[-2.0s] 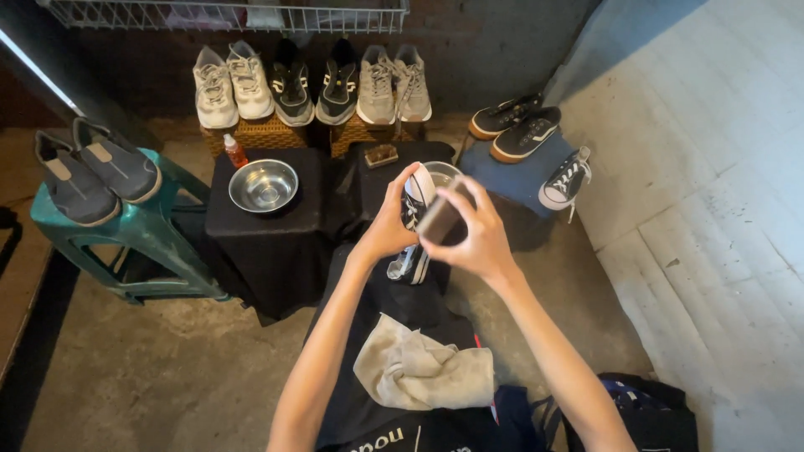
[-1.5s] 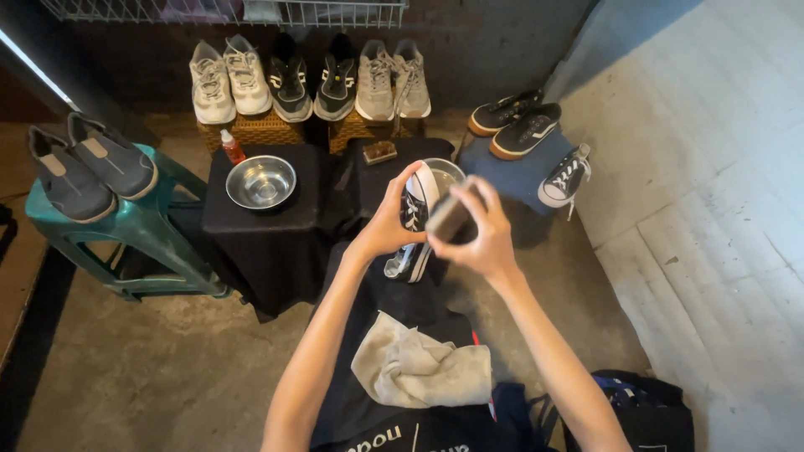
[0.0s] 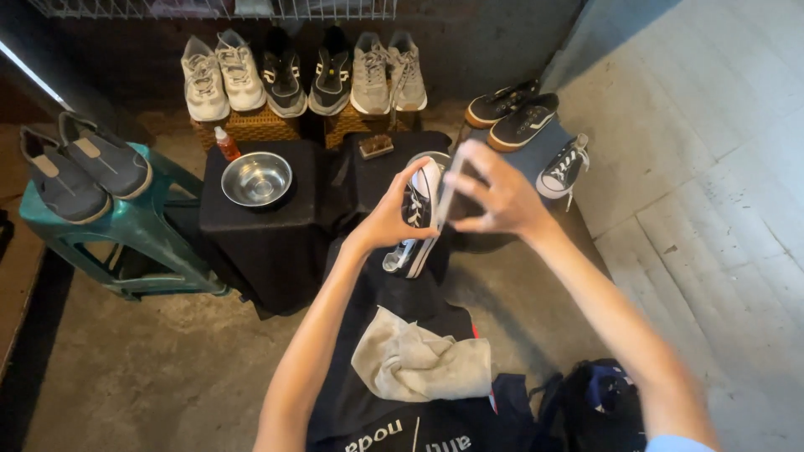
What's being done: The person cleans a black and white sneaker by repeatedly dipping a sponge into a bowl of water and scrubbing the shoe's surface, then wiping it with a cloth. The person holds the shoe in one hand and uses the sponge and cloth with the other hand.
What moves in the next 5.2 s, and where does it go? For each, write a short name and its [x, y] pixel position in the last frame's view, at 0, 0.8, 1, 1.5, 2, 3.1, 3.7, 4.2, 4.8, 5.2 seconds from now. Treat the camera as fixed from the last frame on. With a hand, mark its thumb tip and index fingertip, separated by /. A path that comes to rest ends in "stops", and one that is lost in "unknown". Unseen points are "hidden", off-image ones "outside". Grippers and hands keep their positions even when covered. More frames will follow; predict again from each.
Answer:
dark rectangular scrubbing sponge: [451, 191] [452, 210] [450, 214] [454, 187] [440, 229] [446, 197] [442, 169] [439, 165] [436, 160] [458, 153]
left hand: [436, 239]/[427, 157] [434, 234]/[423, 152] [435, 235]/[424, 153] [439, 238]/[428, 155] [434, 238]/[433, 158] [443, 242]/[435, 163] [456, 225]/[431, 165] [461, 228]/[427, 158] [459, 229]/[423, 159] [455, 222]/[429, 154]
right hand: [444, 222]/[446, 176] [448, 242]/[440, 206] [449, 244]/[439, 214] [446, 225]/[448, 174] [438, 260]/[419, 221] [427, 237]/[433, 177] [426, 198]/[429, 141] [424, 195]/[426, 143] [423, 190]/[423, 144] [441, 188]/[452, 130]

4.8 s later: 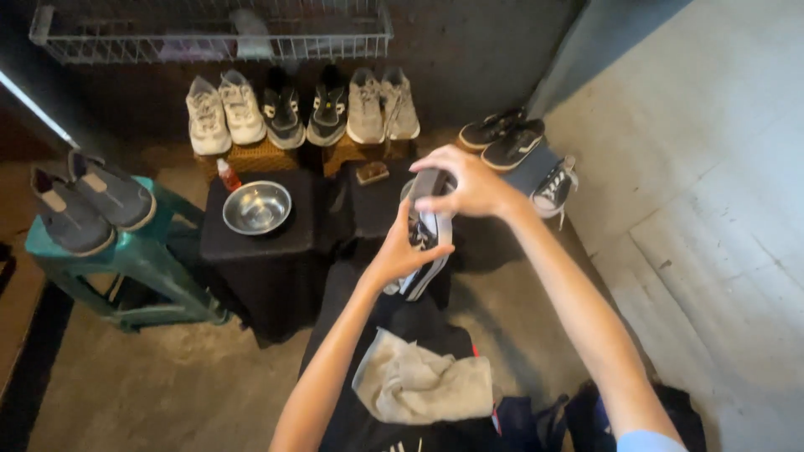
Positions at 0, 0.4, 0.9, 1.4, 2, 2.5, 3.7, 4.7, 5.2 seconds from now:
black and white lace-up sneaker: [425, 244] [421, 246] [410, 244] [411, 243] [409, 244] [399, 237] [407, 244] [397, 256] [402, 285]
dark rectangular scrubbing sponge: [428, 185] [449, 177] [445, 199] [439, 185] [454, 221] hidden hidden [391, 211] hidden
beige cleaning cloth: [420, 383] [420, 383] [420, 383] [420, 383] [420, 383] [420, 383] [431, 350] [415, 251] [425, 242]
left hand: [453, 249]/[417, 184] [449, 242]/[422, 179] [427, 237]/[408, 177] [433, 250]/[408, 175] [434, 263]/[403, 188] [423, 255]/[386, 187] [430, 254]/[406, 195] [411, 250]/[413, 212] [421, 219]/[425, 201]
right hand: [417, 213]/[415, 170] [434, 211]/[442, 157] [420, 225]/[441, 180] [410, 209]/[433, 165] [435, 233]/[452, 206] [388, 209]/[378, 193] [451, 319]/[448, 308] [417, 217]/[423, 204] [428, 216]/[432, 199]

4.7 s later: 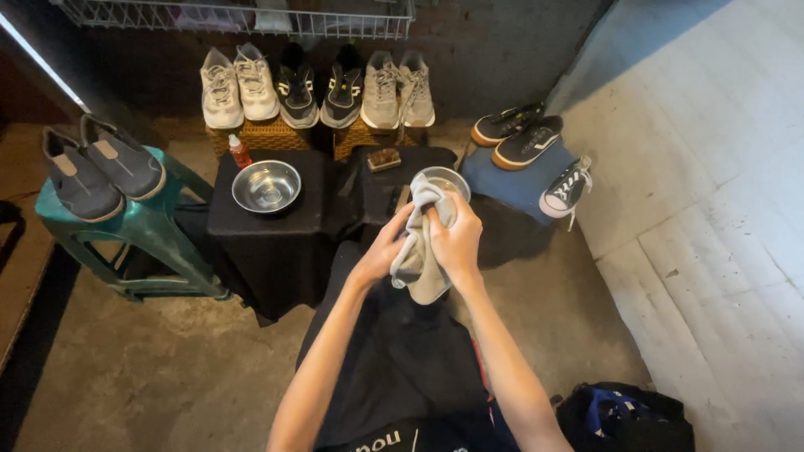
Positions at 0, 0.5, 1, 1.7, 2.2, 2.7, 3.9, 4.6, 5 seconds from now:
black and white lace-up sneaker: [404, 245] [407, 274] [411, 253] [417, 226] [410, 231] [418, 240] [407, 239] [428, 250] [433, 245]
beige cleaning cloth: [423, 241] [435, 233] [419, 232] [422, 281] [422, 254] [444, 275] [427, 264] [457, 263] [459, 266]
left hand: [418, 240]/[423, 201] [431, 209]/[437, 190] [397, 207]/[411, 184] [413, 195]/[418, 182] [414, 190]/[420, 181] [417, 189]/[421, 178] [433, 211]/[422, 182] [455, 258]/[432, 183] [458, 273]/[430, 194]
right hand: [427, 207]/[435, 194] [439, 207]/[444, 190] [432, 213]/[447, 189] [438, 287]/[443, 274] [411, 236]/[419, 217] [449, 270]/[461, 255] [424, 229]/[435, 217] [428, 223]/[438, 203] [447, 207]/[453, 209]

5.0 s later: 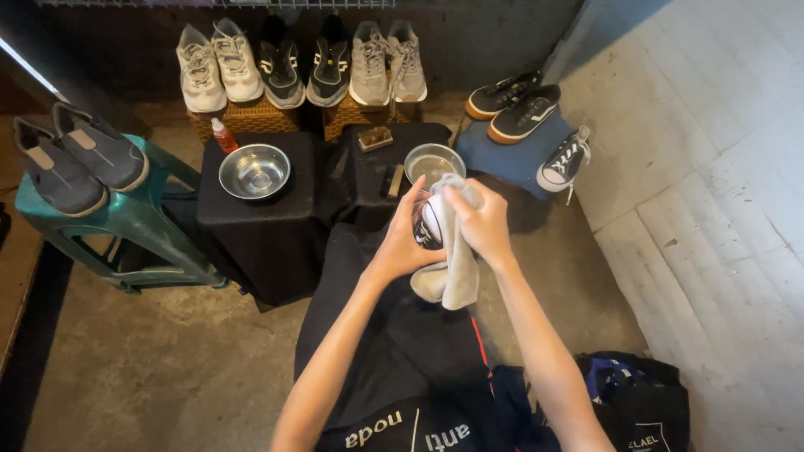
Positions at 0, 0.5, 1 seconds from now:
beige cleaning cloth: [455, 249] [439, 324] [408, 344]
left hand: [454, 255]/[423, 174] [449, 255]/[422, 191] [439, 267]/[468, 240]
right hand: [442, 188]/[448, 189] [415, 296]/[429, 293] [474, 228]/[445, 233]

